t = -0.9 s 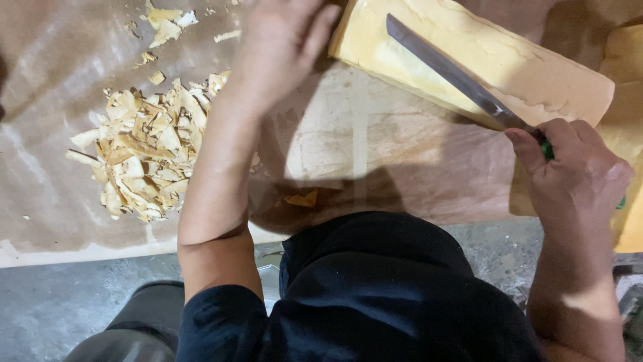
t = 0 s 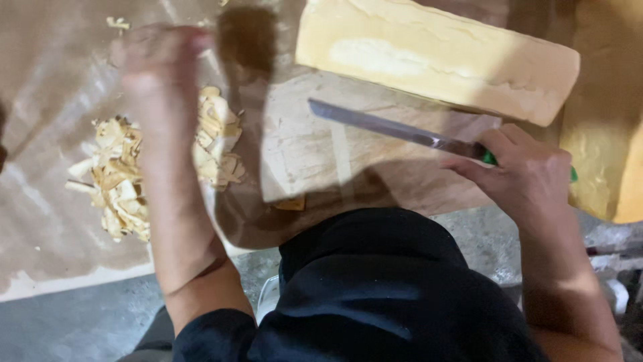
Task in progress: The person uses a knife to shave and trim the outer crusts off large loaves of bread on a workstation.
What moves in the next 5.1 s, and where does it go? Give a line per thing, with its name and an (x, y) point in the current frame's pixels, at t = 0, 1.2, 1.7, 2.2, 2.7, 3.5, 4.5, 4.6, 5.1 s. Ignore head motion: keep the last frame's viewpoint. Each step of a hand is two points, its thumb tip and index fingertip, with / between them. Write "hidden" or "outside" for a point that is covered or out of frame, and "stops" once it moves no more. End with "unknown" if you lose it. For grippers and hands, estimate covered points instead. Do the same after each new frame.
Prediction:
long knife with green handle: (432, 140) (530, 131) (536, 127) (520, 161) (524, 154) (517, 181) (549, 184) stops
left hand: (194, 42)/(201, 39) (440, 56)/(453, 37) (442, 53)/(457, 40) (299, 56)/(299, 68) (386, 93)/(403, 67) (382, 119)/(378, 111) (483, 117)/(507, 101) (482, 117)/(507, 101) (477, 118)/(503, 108)
right hand: (450, 161)/(481, 151) (545, 164)/(585, 184) (560, 164)/(588, 179) (550, 189)/(581, 195) (556, 190)/(587, 199) (547, 194)/(563, 193) (562, 216)/(583, 221) (557, 211)/(583, 221) (563, 211)/(579, 217)

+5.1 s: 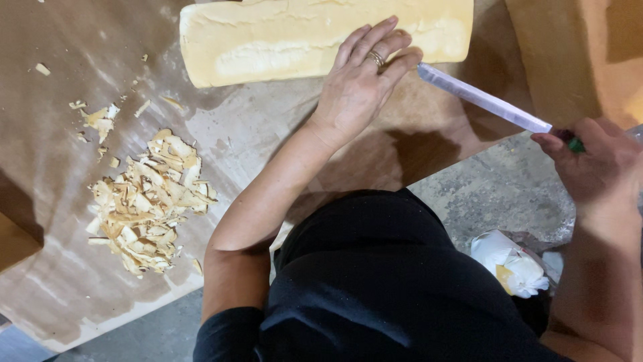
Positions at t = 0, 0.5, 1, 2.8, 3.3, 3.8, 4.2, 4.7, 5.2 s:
long knife with green handle: (515, 116) (442, 104) (304, 44) outside (426, 19) (376, 83) (549, 76) (505, 85) (417, 124)
golden bread loaf: hidden hidden hidden hidden hidden (19, 209) (316, 122) (329, 115) (309, 116)
left hand: (395, 75)/(413, 57) (244, 118)/(252, 119) (90, 220)/(63, 217) unknown
right hand: (539, 140)/(563, 142) (460, 122)/(482, 87) (341, 64)/outside (462, 32)/(485, 9) (305, 101)/(300, 92) (379, 107)/(377, 89) (544, 121)/(547, 114) (501, 118)/(500, 126) (444, 147)/(464, 147)

